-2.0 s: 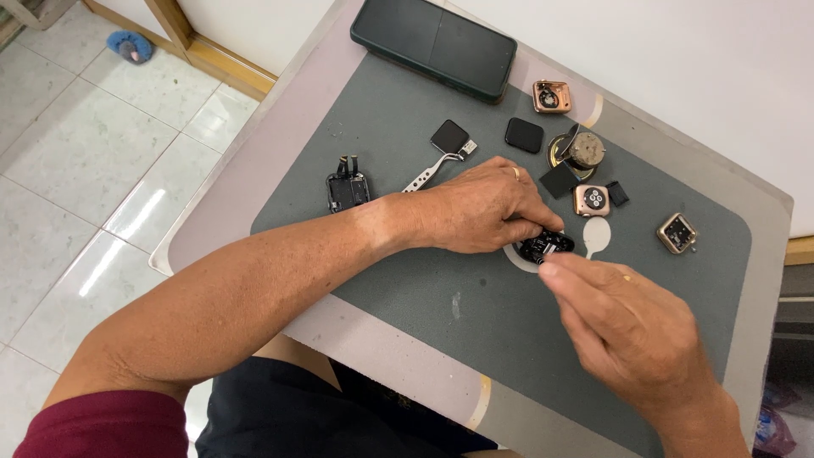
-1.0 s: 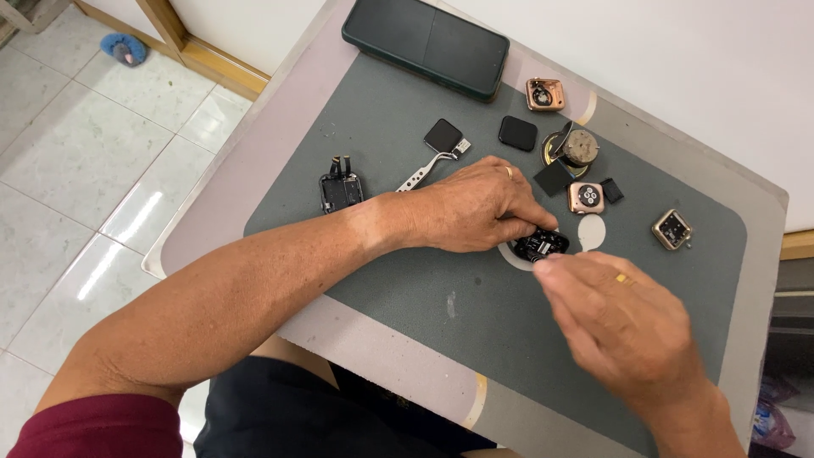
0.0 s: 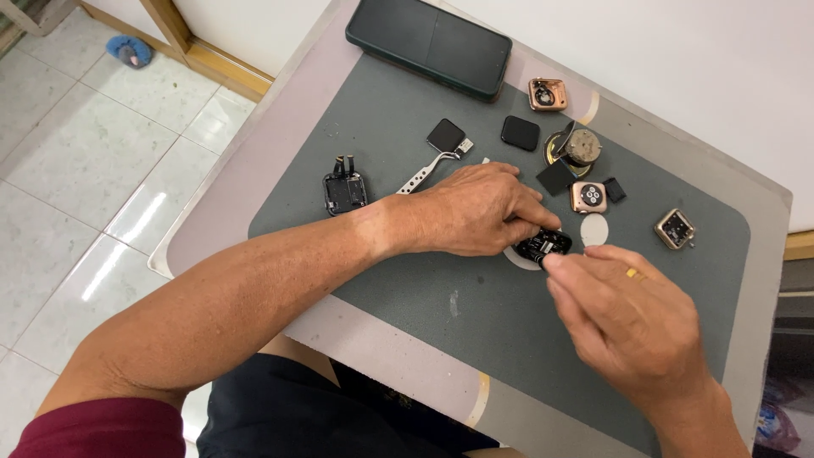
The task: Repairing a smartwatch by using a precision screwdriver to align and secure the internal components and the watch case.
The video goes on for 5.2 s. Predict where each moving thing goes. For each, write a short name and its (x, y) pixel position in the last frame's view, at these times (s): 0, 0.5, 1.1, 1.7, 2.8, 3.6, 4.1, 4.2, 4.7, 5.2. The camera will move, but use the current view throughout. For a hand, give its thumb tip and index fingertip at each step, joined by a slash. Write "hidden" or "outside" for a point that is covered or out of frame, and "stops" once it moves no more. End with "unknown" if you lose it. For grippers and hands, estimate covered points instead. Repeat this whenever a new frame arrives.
black precision screwdriver: (546, 263) (545, 262) (563, 274) (546, 264) (560, 273) (540, 264) stops
right hand: (556, 278)/(555, 262) (568, 275)/(553, 259) (554, 278)/(565, 252) (570, 269)/(556, 258) (544, 277)/(531, 270) (550, 275)/(550, 267) (549, 273)/(559, 262) (555, 283)/(548, 269) (549, 277)/(554, 262) (552, 277)/(548, 264)

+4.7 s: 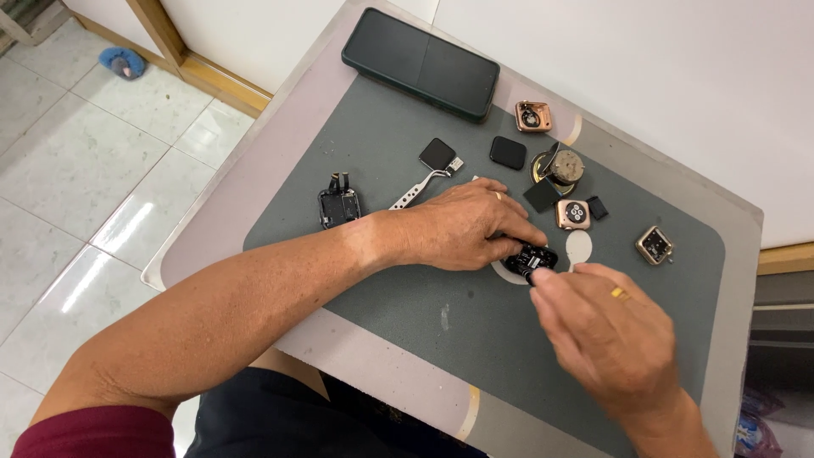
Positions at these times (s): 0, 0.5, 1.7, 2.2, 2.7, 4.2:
black precision screwdriver: (532, 279) (529, 277) (645, 295) (647, 295) (699, 266) (666, 198)
open black smartwatch body: (530, 260) (530, 260) (535, 267) (542, 266) (539, 267) (538, 277)
left hand: (518, 250)/(547, 244) (519, 249)/(551, 247) (510, 280)/(551, 246) (516, 278)/(557, 247) (518, 284)/(553, 248) (525, 302)/(554, 258)
right hand: (536, 292)/(541, 277) (539, 292)/(536, 280) (655, 260)/(651, 241) (617, 279)/(636, 242) (685, 240)/(748, 219) (672, 188)/(727, 164)

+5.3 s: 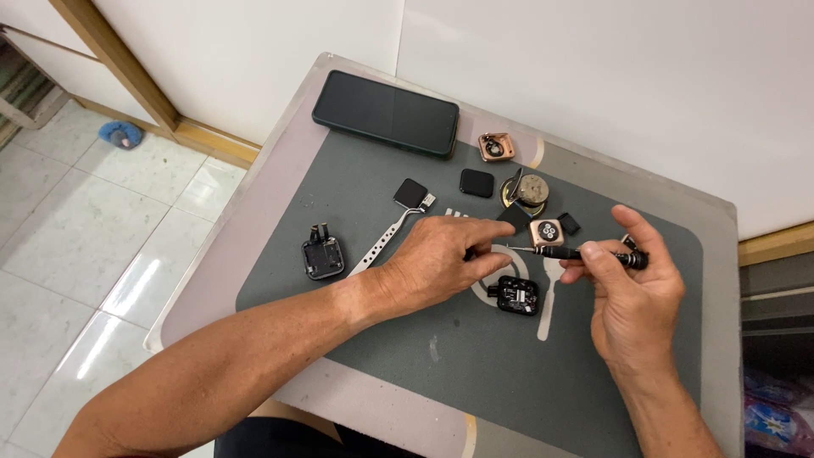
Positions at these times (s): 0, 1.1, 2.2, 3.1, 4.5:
black precision screwdriver: (580, 253) (593, 262) (577, 278) (585, 278) (589, 314)
left hand: (507, 260)/(513, 229) (502, 254)/(509, 242) (498, 251)/(503, 245) (496, 287)/(505, 232) (500, 298)/(526, 264)
right hand: (588, 249)/(613, 211) (597, 252)/(631, 218) (573, 271)/(617, 245) (572, 271)/(616, 239) (571, 298)/(579, 278)

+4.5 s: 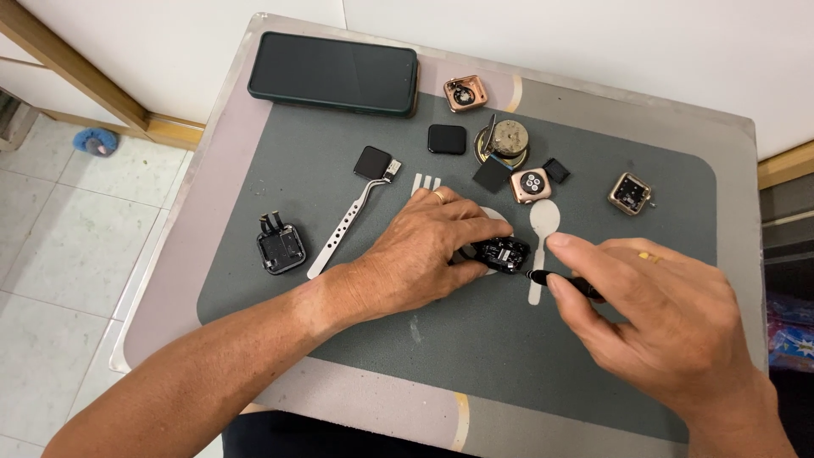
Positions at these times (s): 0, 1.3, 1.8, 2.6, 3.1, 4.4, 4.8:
black precision screwdriver: (579, 285) (591, 280) (583, 281) (569, 273) (563, 272) (549, 271) (546, 269)
right hand: (558, 268)/(562, 246) (580, 253)/(584, 243) (568, 255)/(567, 244) (558, 253)/(556, 234) (551, 255)/(550, 235) (550, 260)/(536, 238) (542, 265)/(538, 239)

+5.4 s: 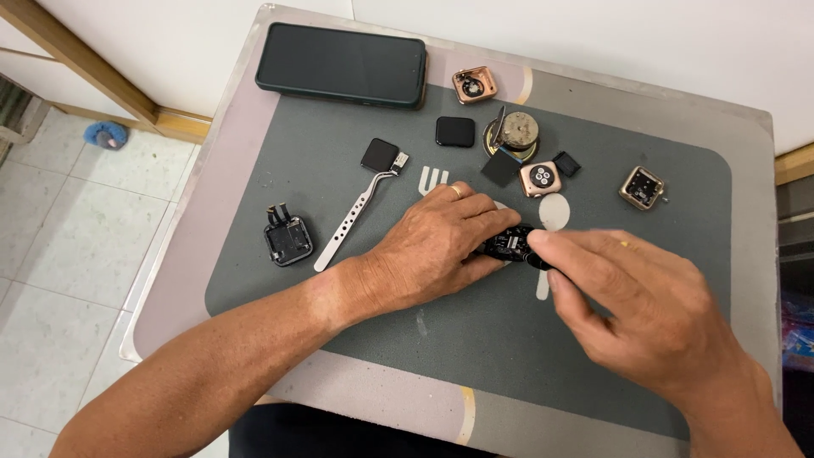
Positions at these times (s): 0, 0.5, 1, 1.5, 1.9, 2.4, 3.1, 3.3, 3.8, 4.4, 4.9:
black precision screwdriver: (541, 261) (558, 268) (537, 262) (533, 263) (541, 264) (552, 266) (557, 264) (560, 264) (568, 264) (566, 267) (560, 268)
right hand: (558, 260)/(539, 237) (544, 262)/(549, 234) (550, 254)/(544, 238) (553, 263)/(535, 243) (556, 268)/(528, 253) (542, 260)/(551, 240) (548, 257)/(557, 239) (547, 268)/(530, 250) (545, 276)/(556, 220) (555, 264)/(560, 224) (553, 259)/(556, 243)

